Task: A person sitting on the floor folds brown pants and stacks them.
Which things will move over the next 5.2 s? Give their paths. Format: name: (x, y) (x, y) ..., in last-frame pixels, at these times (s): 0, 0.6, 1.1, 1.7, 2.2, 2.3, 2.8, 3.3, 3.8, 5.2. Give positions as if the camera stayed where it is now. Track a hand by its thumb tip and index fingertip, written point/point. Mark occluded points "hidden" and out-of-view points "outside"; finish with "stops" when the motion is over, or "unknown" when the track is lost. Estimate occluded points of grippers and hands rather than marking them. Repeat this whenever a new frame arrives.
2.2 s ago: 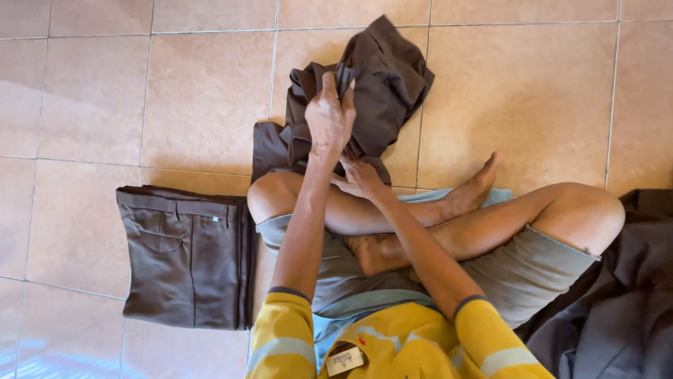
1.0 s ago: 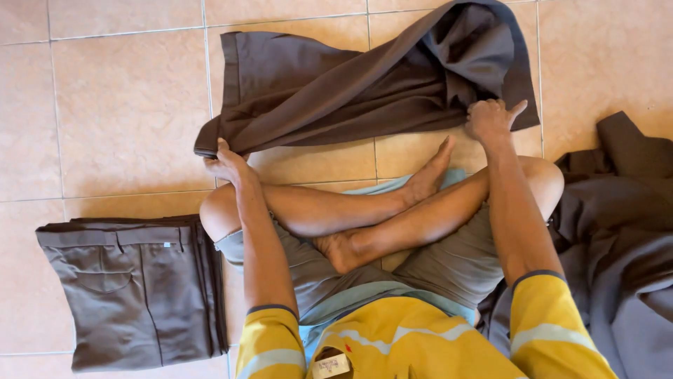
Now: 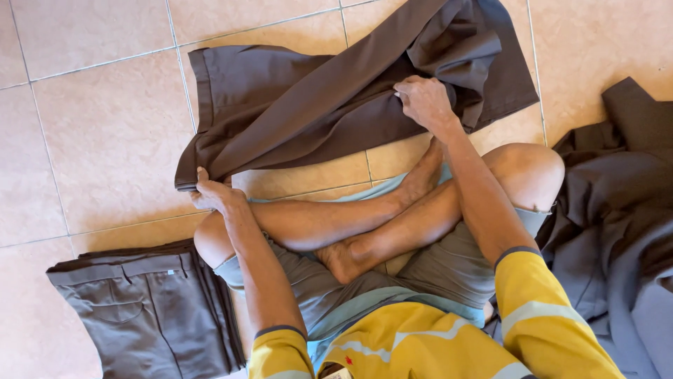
brown pants: (352, 97) (349, 103) (357, 117) (338, 125) (297, 127) (285, 122) (304, 127) (294, 131) (293, 136) (306, 134)
left hand: (197, 166)/(187, 180) (199, 177)/(199, 181) (198, 170)/(193, 189) (203, 174)/(196, 183) (146, 139)/(132, 149) (122, 138)/(128, 155) (339, 174)/(343, 147) (201, 134)/(210, 108) (250, 180)/(246, 168) (231, 187)/(233, 172)
right hand: (404, 93)/(397, 94) (399, 71)/(383, 51) (422, 137)/(421, 133) (454, 107)/(443, 105) (452, 109)/(441, 109) (418, 139)/(410, 136) (365, 157)/(360, 151) (408, 113)/(401, 101) (421, 86)/(409, 65) (441, 117)/(426, 87)

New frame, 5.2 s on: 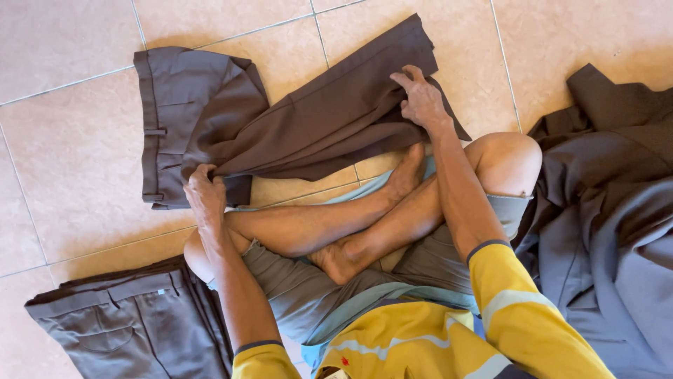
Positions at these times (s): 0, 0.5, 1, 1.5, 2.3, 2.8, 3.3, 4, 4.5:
brown pants: (284, 126) (282, 131) (284, 130) (283, 129) (279, 133) (279, 130) (276, 134) (285, 85) (273, 112)
left hand: (212, 182)/(213, 167) (216, 180)/(218, 170) (217, 179)/(218, 168) (216, 179)/(218, 169) (213, 183)/(214, 169) (215, 183)/(215, 169) (222, 171)/(227, 165) (181, 176)/(178, 158) (266, 175)/(254, 150)
right hand: (410, 104)/(394, 77) (393, 118)/(400, 113) (388, 106)/(388, 99) (390, 97)/(389, 99) (417, 88)/(410, 75) (412, 118)/(398, 116) (446, 70)/(437, 61) (432, 97)/(421, 89) (409, 120)/(409, 117)

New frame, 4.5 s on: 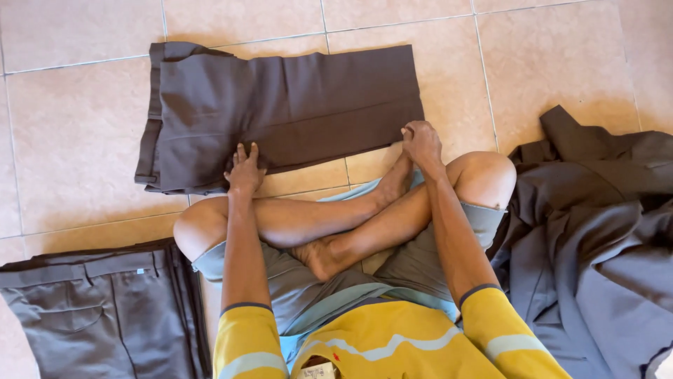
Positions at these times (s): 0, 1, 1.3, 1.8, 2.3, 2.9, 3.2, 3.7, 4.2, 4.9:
brown pants: (279, 111) (270, 118) (271, 118) (273, 122) (275, 126) (275, 128) (276, 124) (273, 120) (240, 127) (271, 121)
left hand: (264, 170)/(254, 145) (261, 174)/(241, 155) (262, 175)/(242, 155) (265, 172)/(246, 155) (275, 175)/(275, 171) (280, 181)/(277, 181) (282, 172)/(275, 165) (280, 175)/(258, 148) (283, 177)/(258, 150) (282, 158)/(272, 154)
right hand: (405, 132)/(405, 129) (370, 135)/(365, 113) (400, 120)/(416, 108) (408, 113)/(413, 121) (410, 118)/(414, 125) (410, 123)/(417, 121) (412, 119)/(419, 119) (415, 112)/(417, 118) (331, 108)/(333, 101) (432, 105)/(439, 103)

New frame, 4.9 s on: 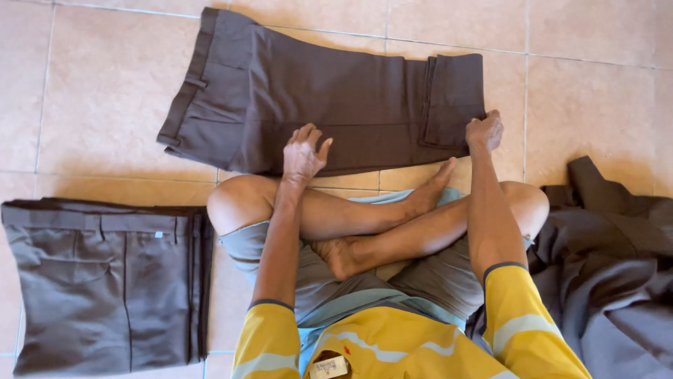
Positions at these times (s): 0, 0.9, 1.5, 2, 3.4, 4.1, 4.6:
brown pants: (321, 103) (349, 106) (324, 100) (315, 97) (334, 105) (313, 100) (332, 103)
left hand: (331, 141)/(321, 135) (330, 160)/(320, 135) (332, 149)/(321, 133) (290, 145)/(271, 117) (342, 146)/(332, 138) (356, 159)/(359, 160) (359, 169)/(362, 169)
right hand: (477, 119)/(484, 118) (429, 127)/(432, 114) (454, 119)/(462, 120) (449, 122)/(459, 129) (467, 109)/(476, 106) (341, 99)/(335, 97) (404, 122)/(406, 128)

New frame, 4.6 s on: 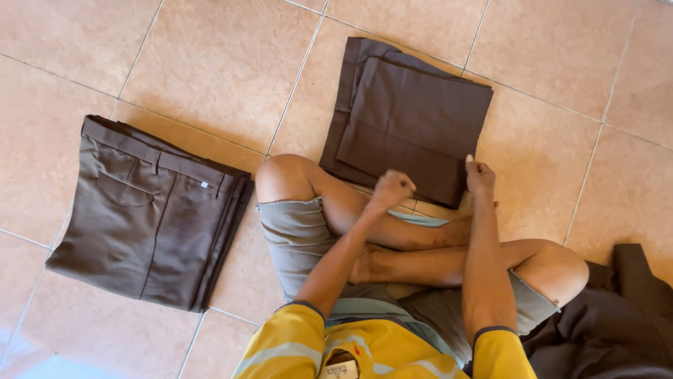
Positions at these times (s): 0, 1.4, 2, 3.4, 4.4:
brown pants: (405, 121) (400, 113) (421, 113) (438, 137) (442, 115)
left hand: (411, 189)/(415, 190) (369, 72)/(364, 67) (436, 183)/(437, 160) (380, 199)/(381, 202) (385, 121)/(365, 87)
right hand: (469, 158)/(469, 165) (458, 159)/(461, 173) (458, 164)/(458, 171) (447, 166)/(477, 154) (373, 197)/(398, 159)

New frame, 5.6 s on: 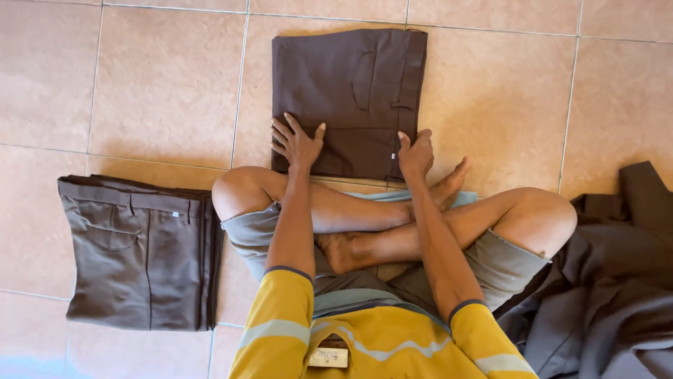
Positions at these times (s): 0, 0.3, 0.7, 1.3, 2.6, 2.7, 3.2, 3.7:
brown pants: (347, 103) (346, 106) (346, 106) (356, 110) (364, 110) (365, 110) (365, 124) (195, 177)
left hand: (323, 125)/(286, 115) (327, 132)/(289, 120) (327, 134)/(288, 121) (306, 127)/(279, 119) (311, 128)/(285, 126) (310, 128)/(288, 127) (303, 134)/(299, 125) (118, 250)/(111, 233)
right hand: (400, 134)/(419, 136) (381, 130)/(405, 107) (374, 140)/(390, 116) (410, 133)/(425, 133) (410, 126)/(428, 131) (410, 123)/(426, 130) (419, 113)/(422, 108) (250, 129)/(246, 118)

